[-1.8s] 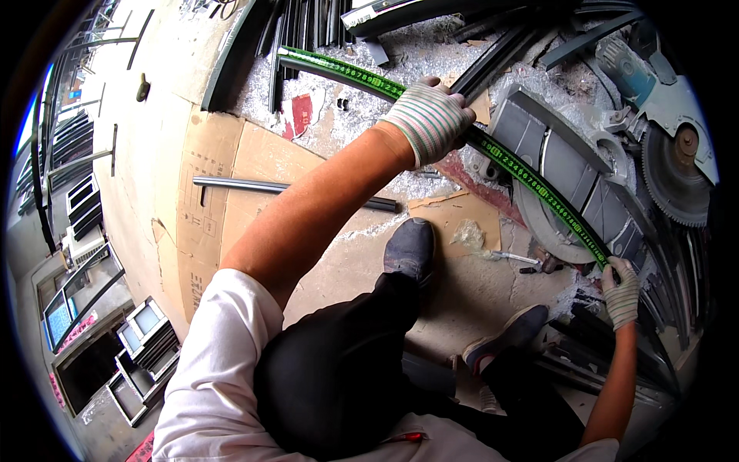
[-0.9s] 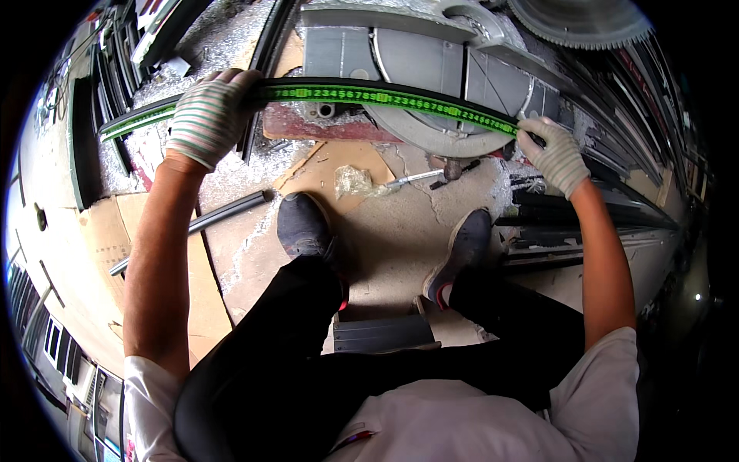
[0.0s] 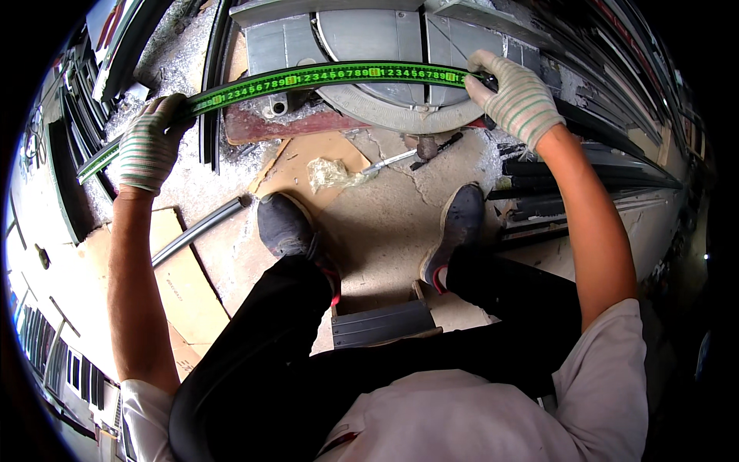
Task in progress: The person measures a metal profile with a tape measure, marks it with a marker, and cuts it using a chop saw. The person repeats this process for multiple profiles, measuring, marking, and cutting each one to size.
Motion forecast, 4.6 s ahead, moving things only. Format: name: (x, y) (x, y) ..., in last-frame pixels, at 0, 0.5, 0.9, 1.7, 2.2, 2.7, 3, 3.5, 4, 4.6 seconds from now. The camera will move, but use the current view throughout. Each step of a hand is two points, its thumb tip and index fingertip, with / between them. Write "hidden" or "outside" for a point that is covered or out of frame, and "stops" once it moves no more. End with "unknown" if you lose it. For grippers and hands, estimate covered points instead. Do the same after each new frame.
long black metal profile: (369, 64) (381, 61) (384, 61) (405, 63) (381, 63) (377, 63) (376, 62) (380, 62) (422, 65) (425, 65)
left hand: (186, 115)/(184, 96) (179, 119)/(177, 97) (173, 121)/(174, 95) (386, 130)/(395, 74) (403, 123)/(405, 68) stops
right hand: (470, 78)/(475, 62) (462, 78)/(464, 61) (458, 81)/(460, 65) (455, 79)/(455, 61) (457, 79)/(459, 62) (459, 80)/(459, 62) (459, 79)/(460, 61) (458, 81)/(466, 60) (496, 128)/(494, 130) (428, 144)/(431, 149)

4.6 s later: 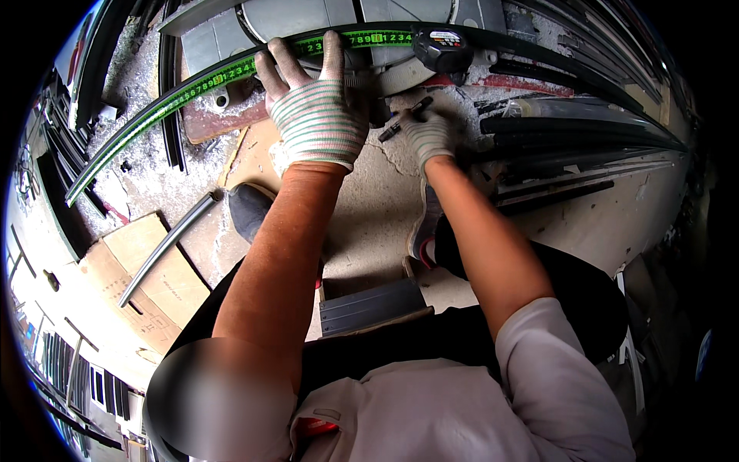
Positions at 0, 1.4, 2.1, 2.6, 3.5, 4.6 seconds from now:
long black metal profile: (364, 27) (359, 30) (314, 34) (308, 35) stops
white marker with blue end: hidden (417, 79) outside outside stops
right hand: (401, 113)/(407, 118) (391, 82)/(393, 77) (351, 7)/(354, 4) (338, 17)/(339, 14) stops

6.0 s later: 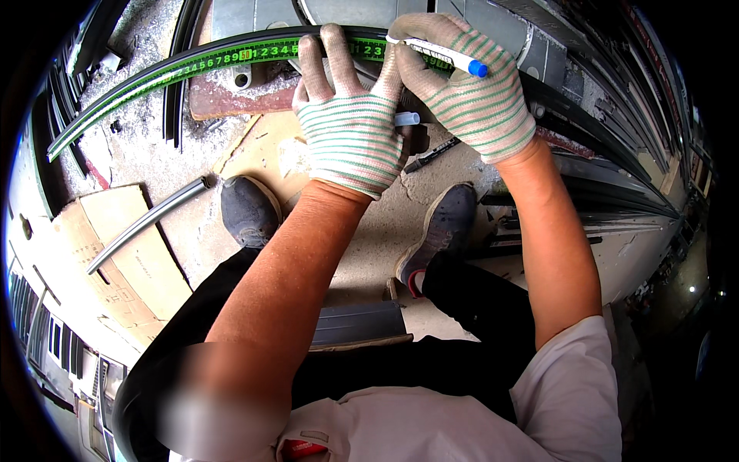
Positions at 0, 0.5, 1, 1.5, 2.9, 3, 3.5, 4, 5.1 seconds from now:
long black metal profile: (364, 32) (363, 31) (367, 31) (371, 32) (437, 43) (435, 42) (434, 43) (425, 39) (413, 38)
tape measure with green blade: (245, 54) (245, 54) (246, 53) (244, 52) (272, 46) (271, 48) (267, 46) (248, 49) (275, 176)
white marker with blue end: (441, 54) (446, 39) (466, 28) (502, 85) (481, 133) (493, 146) hidden hidden hidden
translucent marker cap: (406, 119) (407, 116) (406, 117) (404, 116) (421, 123) (447, 129) hidden hidden hidden
left hand: (398, 118)/(402, 44) (400, 118)/(404, 42) (398, 114)/(404, 43) (395, 115)/(404, 43) (389, 111)/(399, 37) (387, 111)/(398, 37) (388, 110)/(401, 39) (390, 107)/(398, 37) (231, 42)/(202, 16)
right hand: (398, 56)/(395, 31) (409, 38)/(409, 25) (426, 29)/(425, 21) (459, 81)/(462, 72) (465, 117)/(450, 127) (486, 128)/(470, 137) (481, 129)/(484, 136) (469, 88)/(492, 62) (398, 181)/(413, 157)

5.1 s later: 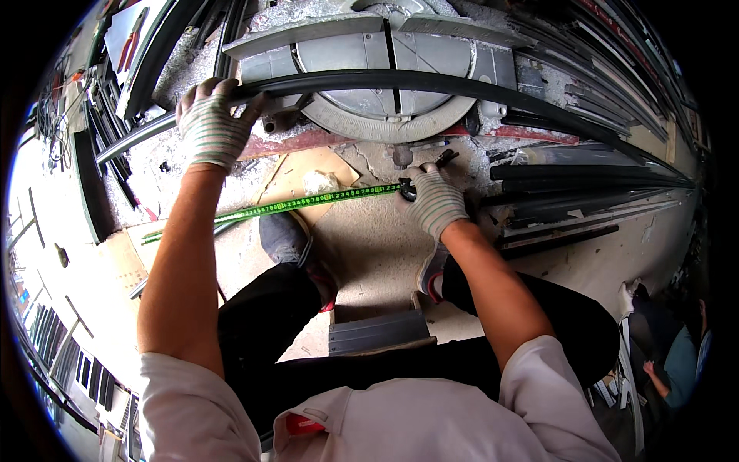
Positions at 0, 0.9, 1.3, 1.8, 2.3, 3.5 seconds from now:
long black metal profile: (387, 80) (380, 62) (379, 53) (381, 48) (381, 48) (389, 25)
left hand: (259, 100)/(235, 80) (267, 84)/(238, 78) (271, 79)/(243, 68) (270, 75)/(243, 61) (265, 82)/(238, 70) (220, 78)/(189, 68)
right hand: (401, 196)/(412, 176) (532, 82)/(526, 97) (539, 62)/(531, 78) (541, 59)/(535, 67) (583, 74)/(570, 65) (665, 103)/(646, 80)

